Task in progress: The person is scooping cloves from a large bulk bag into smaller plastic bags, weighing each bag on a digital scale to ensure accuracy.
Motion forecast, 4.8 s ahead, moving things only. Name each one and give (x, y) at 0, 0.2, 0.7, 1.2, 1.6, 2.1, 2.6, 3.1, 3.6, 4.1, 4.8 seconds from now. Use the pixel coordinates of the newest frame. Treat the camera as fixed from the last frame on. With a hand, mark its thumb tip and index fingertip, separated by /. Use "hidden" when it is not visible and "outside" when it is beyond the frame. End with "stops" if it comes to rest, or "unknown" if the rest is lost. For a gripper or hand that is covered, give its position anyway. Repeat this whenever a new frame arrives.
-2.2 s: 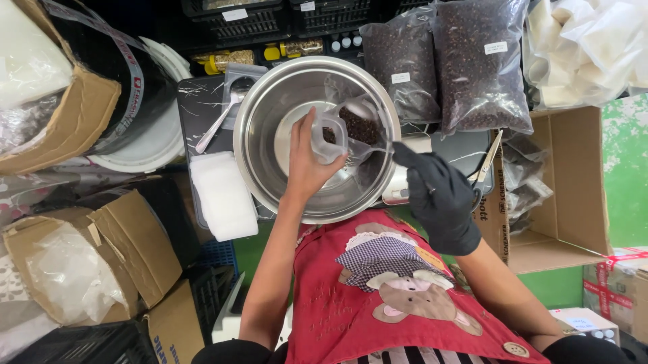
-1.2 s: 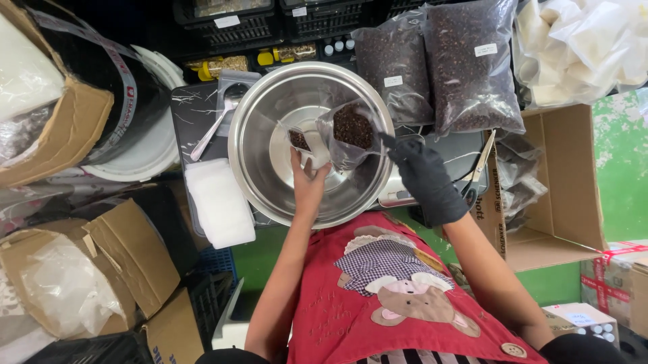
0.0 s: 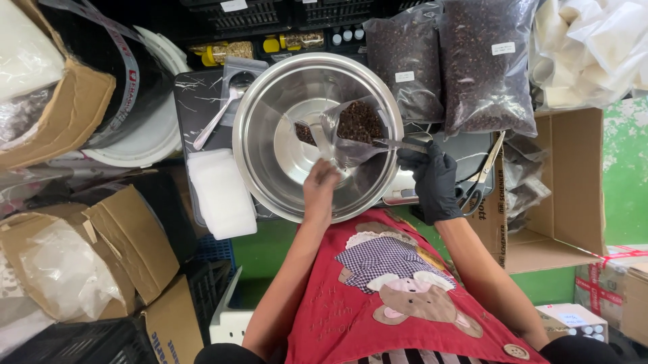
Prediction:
large metal spoon with patterned handle: (390, 144) (396, 136) (409, 121) (370, 149) (375, 125) (386, 125) (378, 150) (393, 142) (415, 137) (380, 171) (540, 161)
small plastic pouch of cloves: (314, 140) (310, 140) (320, 132) (340, 129) (332, 135) (327, 148) (330, 150) (328, 149) (328, 143) (322, 151) (408, 195)
left hand: (337, 175)/(320, 159) (335, 161)/(277, 137) (332, 149)/(305, 106) (348, 153)/(324, 103) (346, 152)/(319, 109) (338, 170)/(319, 127) (340, 170)/(324, 131) (340, 171)/(321, 128) (335, 162)/(318, 121) (337, 167)/(305, 126) (421, 226)/(408, 169)
right hand: (429, 143)/(412, 143) (435, 125)/(416, 137) (460, 97)/(440, 123) (371, 152)/(372, 144) (386, 152)/(382, 133) (396, 140)/(392, 138) (405, 151)/(385, 143) (435, 140)/(417, 140) (464, 129)/(436, 132) (392, 195)/(386, 168) (614, 204)/(568, 175)

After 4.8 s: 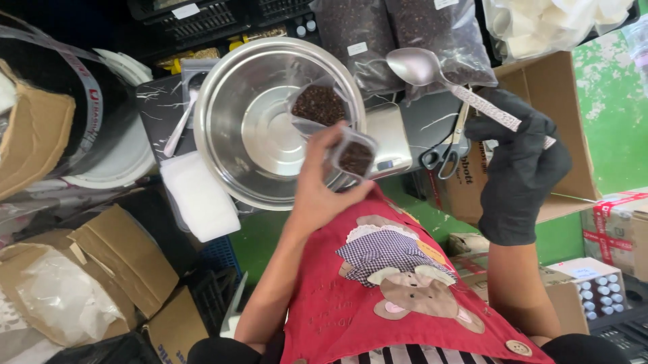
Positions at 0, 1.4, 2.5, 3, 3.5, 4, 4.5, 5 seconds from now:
large metal spoon with patterned handle: (466, 95) (449, 85) (369, 85) (462, 81) (494, 111) (505, 105) (482, 88) (472, 86)
small plastic pouch of cloves: (353, 157) (395, 137) (395, 137) (394, 134) (409, 118) (393, 129) stops
left hand: (370, 185)/(345, 129) (311, 147)/(298, 136) (397, 170)/(368, 121) (410, 155)/(393, 106) (428, 140)/(403, 90) (418, 164)/(384, 100) (388, 160)/(365, 126) (398, 178)/(374, 146)
right hand: (536, 121)/(498, 105) (485, 83)/(461, 74) (405, 56)/(394, 76) (530, 55)/(488, 65) (543, 99)/(506, 101) (576, 90)/(535, 94) (565, 76)/(518, 82) (548, 77)/(502, 82)

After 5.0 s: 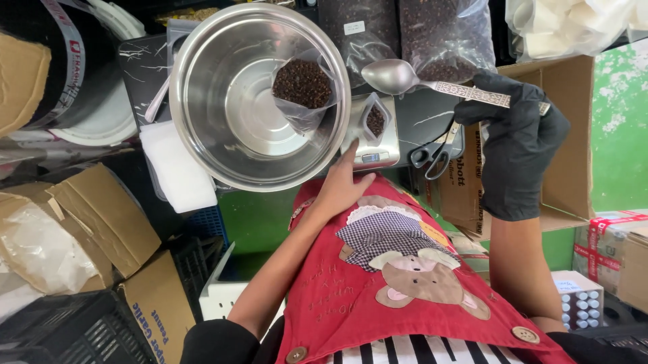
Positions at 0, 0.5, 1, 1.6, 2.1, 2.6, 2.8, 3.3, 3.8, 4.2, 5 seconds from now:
large metal spoon with patterned handle: (451, 89) (539, 120) (545, 143) (552, 123) (429, 125) (611, 188) outside (566, 156) (449, 156) (353, 156) (379, 177)
small plastic pouch of cloves: (375, 120) (417, 124) (448, 163) (455, 150) (385, 138) (595, 136) hidden hidden hidden hidden hidden
empty small plastic pouch: hidden hidden hidden hidden hidden hidden (177, 169) (159, 155) (171, 151) (269, 170) (311, 165)
left hand: (375, 174)/(357, 137) (425, 147)/(419, 112) (469, 173)/(464, 139) (435, 137)/(435, 128) (372, 117)/(382, 107) (158, 173)/(134, 190) (163, 174)/(158, 183) (177, 168)/(135, 175) (166, 166)/(112, 165) (212, 165)/(200, 144) (355, 193)/(345, 199)
right hand: (531, 90)/(486, 87) (606, 106)/(547, 112) (472, 151)/(491, 152) (468, 133)/(489, 126) (391, 116)/(392, 106) (601, 152)/outside outside (540, 130)/(524, 128) (292, 172)/(303, 119) (322, 179)/(332, 171) (340, 187)/(343, 163)

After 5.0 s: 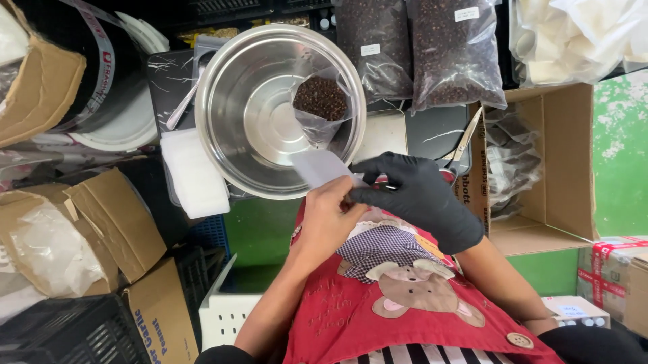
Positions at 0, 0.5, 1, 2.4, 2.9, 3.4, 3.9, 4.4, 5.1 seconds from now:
large metal spoon with patterned handle: (390, 185) (370, 173) (405, 139) (369, 151) (375, 144) (354, 172) (352, 154) (378, 82) (354, 85)
empty small plastic pouch: (326, 172) (327, 125) (312, 103) (295, 105) (294, 106) (276, 226) (271, 220) (260, 152) (278, 131)
left hand: (366, 201)/(356, 206) (340, 173)/(337, 187) (305, 145)/(307, 144) (232, 92)/(223, 80) (220, 97)/(227, 113) (298, 230)/(337, 199) (282, 225)/(324, 208) (233, 127)/(272, 109) (248, 102)/(279, 90)
right hand: (353, 193)/(356, 170) (352, 167)/(366, 175) (346, 135)/(357, 154) (337, 123)/(328, 143) (341, 118)/(334, 145) (298, 209)/(322, 203) (295, 221)/(319, 212) (413, 41)/(383, 64) (386, 66)/(360, 85)

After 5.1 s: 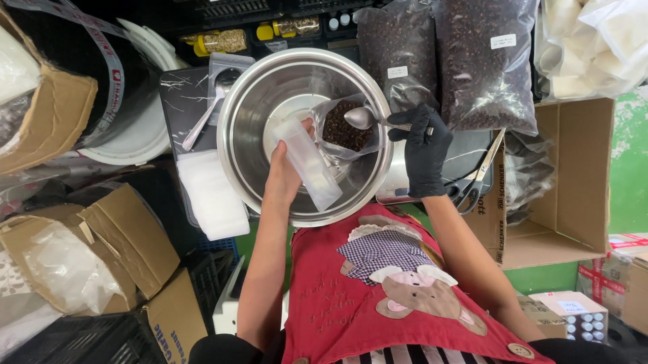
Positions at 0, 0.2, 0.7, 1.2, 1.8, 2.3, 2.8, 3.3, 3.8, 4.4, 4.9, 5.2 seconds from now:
large metal spoon with patterned handle: (390, 123) (387, 124) (398, 126) (438, 128) (441, 134) (441, 141) (445, 136) (417, 130) (382, 128) (386, 129) (414, 137) (424, 138)
empty small plastic pouch: (307, 164) (308, 163) (299, 162) (326, 170) (313, 116) (349, 102) (336, 95) (276, 139) (263, 165) (259, 167) (259, 170) (302, 168)
left hand: (278, 139)/(305, 119) (279, 137)/(306, 118) (274, 143)/(299, 118) (349, 196)/(334, 135) (334, 116)/(302, 76) (361, 113)/(366, 82) (357, 103)/(352, 70) (305, 136)/(289, 102) (292, 160)/(270, 129) (286, 162)/(265, 131) (290, 168)/(269, 134) (319, 181)/(307, 142)
right hand: (426, 108)/(396, 122) (422, 104)/(391, 118) (467, 99)/(435, 125) (532, 122)/(459, 135) (540, 135)/(462, 139) (526, 143)/(453, 144) (548, 135)/(465, 143) (457, 154)/(429, 150) (399, 104)/(387, 121) (405, 107)/(395, 126) (455, 121)/(430, 128) (463, 115)/(441, 140)

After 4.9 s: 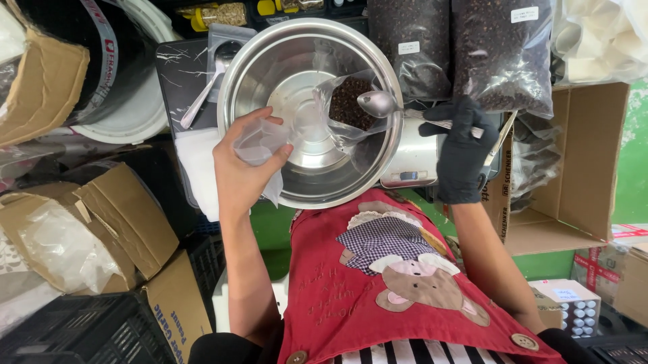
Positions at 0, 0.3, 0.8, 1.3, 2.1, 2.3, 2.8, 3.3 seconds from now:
large metal spoon with patterned handle: (423, 118) (435, 117) (469, 164) (436, 186) (409, 125) (402, 134) (393, 130) (395, 135)
empty small plastic pouch: (260, 149) (306, 148) (263, 155) (239, 191) (264, 180) (299, 170) (327, 156) (331, 154)
left hand: (293, 147)/(271, 111) (323, 162)/(311, 120) (302, 178)/(240, 104) (209, 178)/(208, 152) (230, 165)/(256, 138) (277, 145)/(294, 129) (298, 127)/(316, 120) (301, 128)/(325, 116)
right hand: (468, 101)/(440, 109) (480, 92)/(453, 120) (582, 136)/(559, 192) (421, 163)/(421, 168) (433, 139)/(427, 125) (409, 134)/(410, 126) (392, 137)/(395, 135) (414, 120)/(401, 125)

